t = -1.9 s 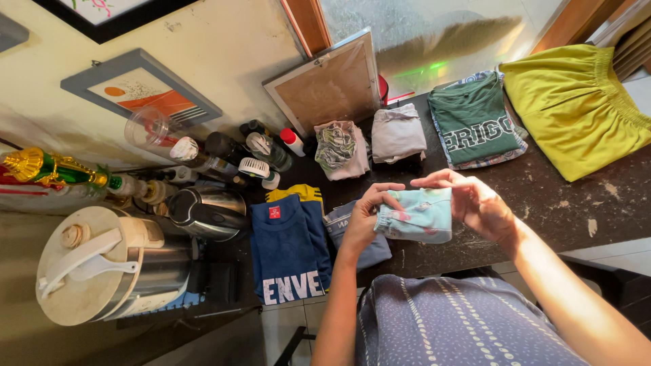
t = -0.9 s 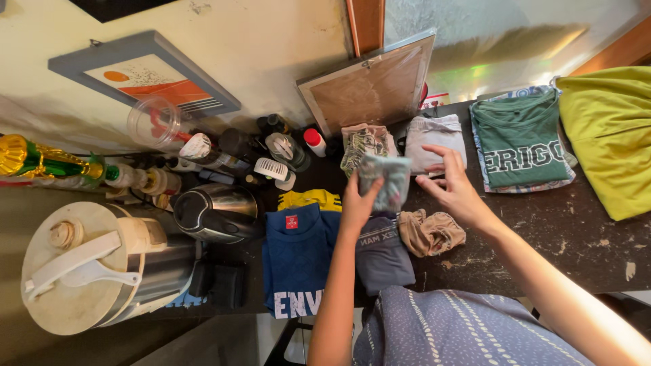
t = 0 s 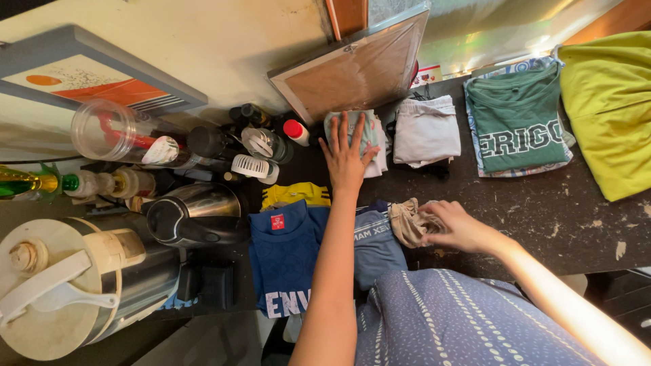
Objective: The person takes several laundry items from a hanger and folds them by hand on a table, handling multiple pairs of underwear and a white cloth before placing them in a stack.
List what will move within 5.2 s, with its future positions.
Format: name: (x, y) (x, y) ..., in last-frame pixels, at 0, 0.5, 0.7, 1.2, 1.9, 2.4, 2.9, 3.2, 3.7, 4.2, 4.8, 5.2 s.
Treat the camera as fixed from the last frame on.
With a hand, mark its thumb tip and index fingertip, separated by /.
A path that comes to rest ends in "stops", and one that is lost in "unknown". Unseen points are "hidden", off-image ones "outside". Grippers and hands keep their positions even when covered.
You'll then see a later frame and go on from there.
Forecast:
peach floral underwear: (413, 222) (421, 224) (441, 219) (536, 241) outside outside outside outside outside outside outside outside
left hand: (380, 151)/(362, 116) (385, 150)/(367, 115) (407, 160)/(399, 140) (499, 237)/(500, 212) outside outside (642, 239)/(649, 230) (583, 221)/(595, 209) (635, 218)/(641, 203) outside outside outside
right hand: (424, 235)/(418, 208) (441, 220)/(442, 210) (459, 213)/(457, 210) (578, 252)/(578, 192) outside outside outside outside outside outside outside outside

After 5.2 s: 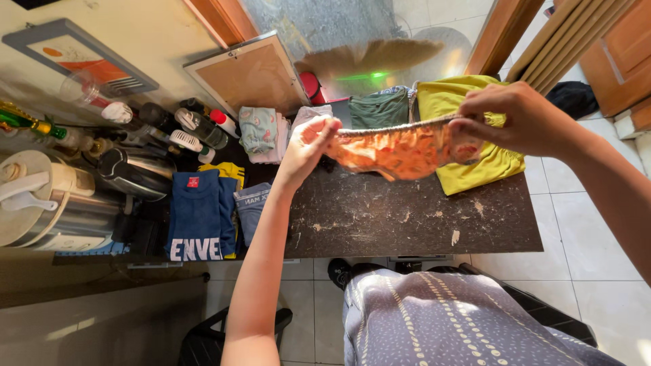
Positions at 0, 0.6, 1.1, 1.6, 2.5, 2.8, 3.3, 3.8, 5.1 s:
peach floral underwear: (399, 150) (355, 139) (331, 138) (303, 134) (307, 168) (326, 169) (347, 194) (352, 199) (305, 176)
left hand: (334, 124)/(339, 132) (296, 125)/(296, 142) (273, 148)/(259, 147) (227, 133)/(214, 128) (259, 147)/(254, 134) (283, 182)/(288, 177) (314, 172)/(317, 167) (316, 217)/(317, 213) (317, 195)/(316, 176)
right hand: (458, 131)/(454, 128) (423, 135)/(418, 124) (380, 112)/(378, 99) (355, 107)/(358, 97) (345, 159)/(335, 147) (361, 186)/(366, 180) (381, 171)/(378, 165) (386, 214)/(384, 209) (291, 174)/(295, 149)

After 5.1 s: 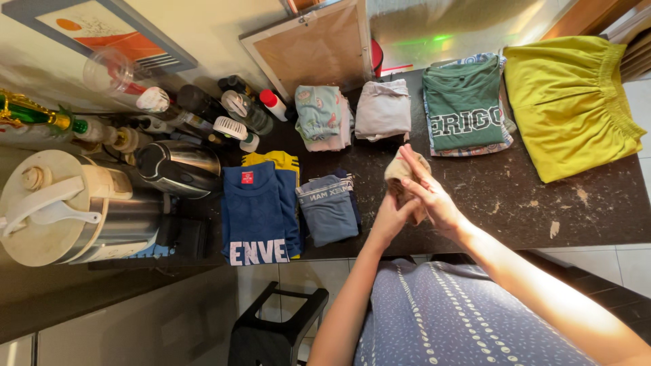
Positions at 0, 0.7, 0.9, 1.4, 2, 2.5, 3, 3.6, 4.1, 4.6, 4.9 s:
peach floral underwear: (405, 179) (369, 173) (365, 175) (333, 146) (314, 111) (314, 108) (301, 97) stops
left hand: (419, 201)/(411, 177) (347, 183)/(345, 159) (333, 171)/(334, 151) (313, 137)/(305, 117) (299, 95)/(281, 72) (325, 109)/(316, 81) (326, 84)/(315, 50) outside unknown
right hand: (404, 183)/(401, 149) (386, 173)/(372, 154) (376, 169)/(381, 170) (348, 156)/(332, 152) (341, 147)/(325, 135) (373, 139)/(365, 128) (506, 60)/(504, 17) outside unknown

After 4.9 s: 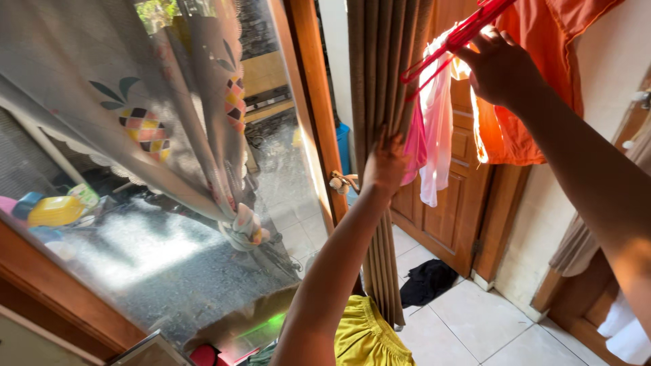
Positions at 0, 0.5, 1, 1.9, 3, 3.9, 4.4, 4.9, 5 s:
bright pink underwear: (415, 144) (415, 144) (420, 171) (497, 187) (401, 177) outside outside outside outside
pale pink underwear: hidden (447, 175) (444, 178) (437, 186) (373, 216) outside outside stops
red plastic hanger: (458, 39) (502, 34) (502, 27) (507, 25) (429, 76) hidden hidden hidden hidden
left hand: (399, 174)/(404, 154) (386, 130)/(382, 133) (429, 105)/(419, 114) (474, 75)/(462, 94) (366, 120)/(375, 125) outside outside outside outside
right hand: (476, 70)/(453, 46) (521, 60)/(513, 29) (518, 35)/(520, 14) (544, 19)/outside (453, 97)/(433, 68) outside outside outside outside

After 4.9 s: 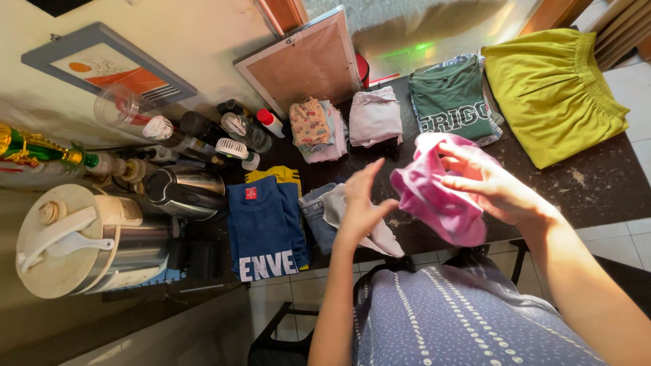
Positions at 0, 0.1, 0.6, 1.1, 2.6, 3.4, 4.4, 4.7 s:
bright pink underwear: (441, 191) (427, 182) (402, 205) (427, 195) (477, 159) (512, 123) (520, 135) (513, 188)
left hand: (396, 205)/(379, 164) (416, 207)/(401, 160) (386, 177)/(397, 176) (386, 192)/(395, 169) (395, 138)/(401, 130) (401, 144)/(393, 141) (421, 165)/(426, 149) (414, 171)/(420, 158)
right hand: (450, 176)/(435, 145) (439, 192)/(418, 154) (413, 218)/(410, 167) (464, 167)/(436, 153) (580, 214)/(569, 220) (619, 125)/(619, 119) (642, 125)/(643, 125) (617, 147)/(626, 146)

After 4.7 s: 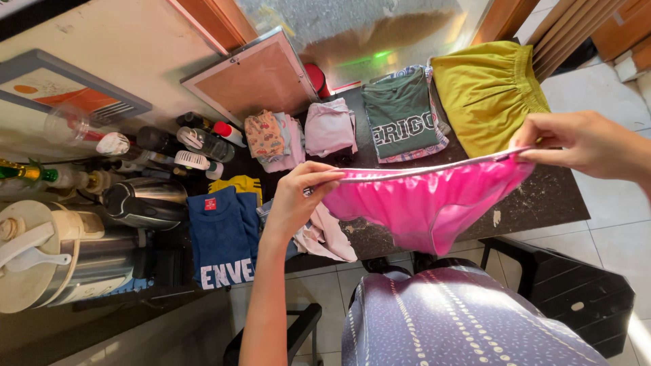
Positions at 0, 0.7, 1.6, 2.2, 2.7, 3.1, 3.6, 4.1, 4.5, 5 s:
bright pink underwear: (427, 199) (415, 187) (416, 197) (405, 203) (419, 189) (441, 187) (440, 194) (383, 196) (361, 210) (334, 175)
left hand: (336, 186)/(341, 173) (360, 200)/(356, 195) (411, 226)/(407, 197) (415, 215)/(411, 194) (409, 200)/(413, 187) (402, 190)/(414, 185) (413, 214)/(402, 177) (336, 181)/(354, 173) (339, 200)/(343, 178) (296, 163)/(295, 146)
right hand: (520, 159)/(528, 158) (484, 182)/(485, 175) (432, 224)/(428, 198) (416, 198)/(418, 187) (444, 177)/(441, 160) (471, 178)/(450, 177) (471, 186)/(451, 167) (423, 194)/(406, 190) (385, 176)/(370, 172) (335, 178)/(343, 155)

